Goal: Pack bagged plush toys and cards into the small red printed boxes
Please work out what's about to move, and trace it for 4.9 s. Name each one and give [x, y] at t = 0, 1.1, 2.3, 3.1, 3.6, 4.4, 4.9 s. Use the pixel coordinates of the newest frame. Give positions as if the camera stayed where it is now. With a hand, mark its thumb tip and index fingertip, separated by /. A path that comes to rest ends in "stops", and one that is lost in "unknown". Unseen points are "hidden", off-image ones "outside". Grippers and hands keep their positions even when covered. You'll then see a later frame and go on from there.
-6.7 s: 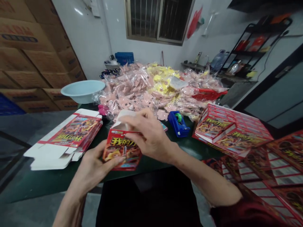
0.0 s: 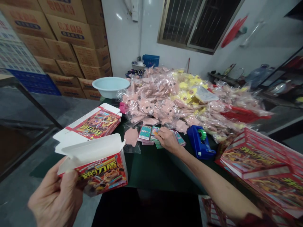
small red printed box: hidden [153, 168] [160, 164] [158, 164] [160, 162] [163, 160] [164, 161]
right hand: [155, 135]/[157, 139] [150, 180]/[154, 155] [177, 162]/[175, 154] [176, 165]/[171, 157] [172, 170]/[170, 160] [211, 141]/[210, 146] [210, 150]/[207, 151]

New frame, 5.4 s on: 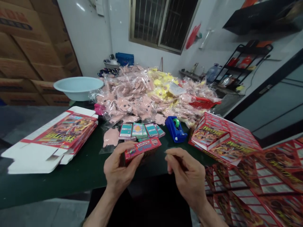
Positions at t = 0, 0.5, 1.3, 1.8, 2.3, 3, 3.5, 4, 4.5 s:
small red printed box: [143, 149] [143, 149] [143, 150] [138, 157] [193, 136] [218, 129] [210, 132] [207, 136] [207, 136]
left hand: [140, 154]/[135, 147] [141, 155]/[135, 147] [145, 151]/[140, 144] [143, 157]/[142, 148] [193, 141]/[193, 130] [215, 122]/[225, 115] [208, 127]/[217, 123] [118, 124]/[119, 115] [78, 138]/[61, 126]
right hand: [168, 157]/[166, 154] [150, 153]/[157, 141] [147, 161]/[151, 151] [144, 142]/[154, 150] [246, 132]/[243, 125] [239, 132]/[235, 130] [239, 134]/[235, 130] [178, 133]/[174, 128] [70, 124]/[71, 114]

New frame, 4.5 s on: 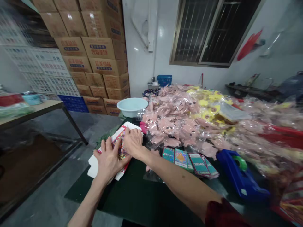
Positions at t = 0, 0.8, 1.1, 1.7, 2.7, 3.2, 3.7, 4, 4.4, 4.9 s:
small red printed box: [118, 146] [214, 218] [198, 187] [190, 173] [208, 194] [211, 194] [215, 195] [216, 198] [215, 196] [211, 193]
left hand: [130, 153]/[121, 139] [195, 199]/[188, 189] [187, 184]/[179, 173] [187, 176]/[180, 168] [186, 180]/[189, 173] [190, 169]/[187, 165] [192, 179]/[191, 176] [192, 179]/[195, 178] [194, 185]/[202, 186] [198, 192]/[203, 184]
right hand: [126, 138]/[127, 129] [219, 191]/[215, 190] [216, 180]/[226, 173] outside/[178, 205] [222, 191]/[220, 180] [225, 179]/[219, 173] [228, 189]/[223, 182] [233, 192]/[225, 186] [232, 195]/[227, 190] [221, 195]/[225, 185]

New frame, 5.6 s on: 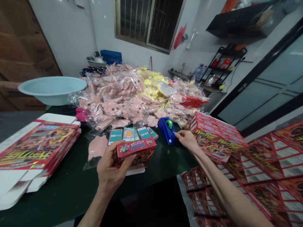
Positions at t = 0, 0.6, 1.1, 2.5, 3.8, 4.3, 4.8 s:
bagged pink and yellow plush toy: hidden hidden hidden hidden hidden [183, 84] [159, 140]
left hand: [132, 154]/[124, 142] [132, 153]/[124, 142] [132, 151]/[124, 141] [133, 153]/[137, 146] unknown
right hand: [174, 133]/[176, 136] [179, 133]/[178, 137] [174, 142]/[173, 146] [146, 158]/[156, 145] [181, 91]/[184, 92] [176, 80]/[178, 80] [170, 141]/[166, 142]

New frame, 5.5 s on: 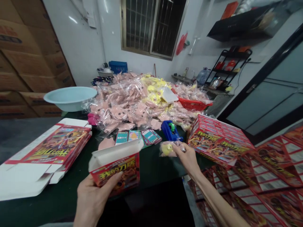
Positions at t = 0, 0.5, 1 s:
small red printed box: [116, 172] [145, 186] [145, 185]
bagged pink and yellow plush toy: [170, 149] [171, 151] [164, 158]
left hand: [120, 172]/[114, 169] [149, 188]/[144, 173] [148, 183]/[143, 172]
right hand: [173, 145]/[180, 151] [179, 141]/[191, 128] [167, 164]/[168, 139]

